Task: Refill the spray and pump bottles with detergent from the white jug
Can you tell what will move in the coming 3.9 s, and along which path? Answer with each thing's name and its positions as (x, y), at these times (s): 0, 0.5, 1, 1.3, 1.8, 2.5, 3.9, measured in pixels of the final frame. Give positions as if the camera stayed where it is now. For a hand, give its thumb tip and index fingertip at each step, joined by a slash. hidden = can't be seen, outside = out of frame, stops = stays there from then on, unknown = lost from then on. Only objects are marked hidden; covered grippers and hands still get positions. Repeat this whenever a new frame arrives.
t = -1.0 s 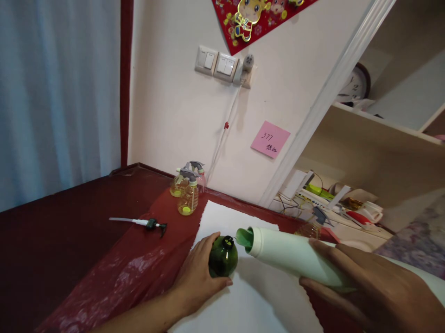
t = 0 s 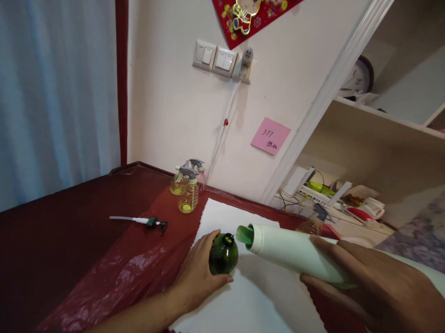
white detergent jug: (315, 261) (315, 261) (316, 260) (316, 260) (315, 260) (301, 264) (266, 215)
left hand: (224, 277)/(219, 232) (224, 276)/(219, 232) (225, 276)/(220, 232) (224, 277)/(220, 233) (225, 276)/(219, 233) (224, 275)/(218, 232) (211, 282)/(204, 220)
right hand: (321, 275)/(315, 244) (321, 272)/(316, 243) (320, 272)/(316, 245) (318, 271)/(314, 243) (318, 274)/(315, 246) (303, 259)/(310, 238) (213, 274)/(235, 230)

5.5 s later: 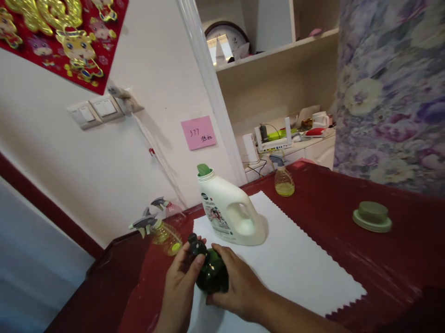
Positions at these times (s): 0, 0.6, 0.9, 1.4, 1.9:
round dark green bottle: (212, 272) (214, 271) (217, 280) (213, 275) (213, 276)
left hand: (204, 252)/(200, 240) (207, 255)/(204, 246) (206, 256)/(205, 246) (216, 269)/(193, 251) (215, 269)/(193, 250)
right hand: (209, 309)/(212, 245) (212, 306)/(210, 244) (215, 257)/(207, 227) (202, 265)/(201, 248) (198, 272)/(203, 246)

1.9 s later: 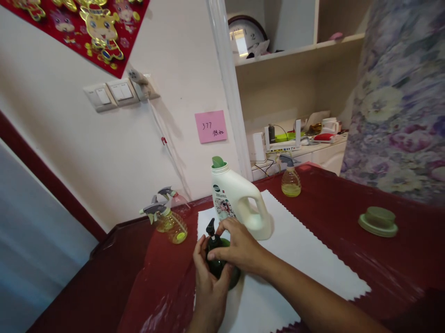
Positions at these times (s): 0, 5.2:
round dark green bottle: (222, 263) (313, 194)
dark pump head with tube: (213, 236) (313, 174)
translucent yellow spray bottle: (175, 228) (215, 290)
right hand: (209, 257)/(214, 234) (224, 305)/(217, 259)

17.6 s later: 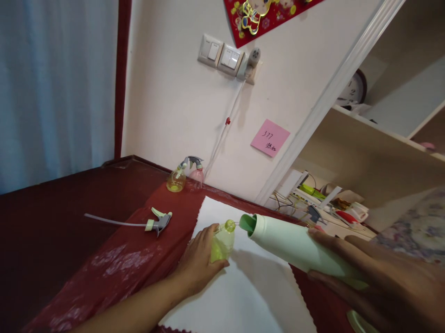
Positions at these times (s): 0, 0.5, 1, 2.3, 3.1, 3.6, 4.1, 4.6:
white detergent jug: hidden (299, 253) (284, 235) (261, 216) stops
gray and green spray head with tube: (159, 222) (159, 222) (159, 222) (159, 222) (179, 187) (265, 159) (234, 204) (236, 206)

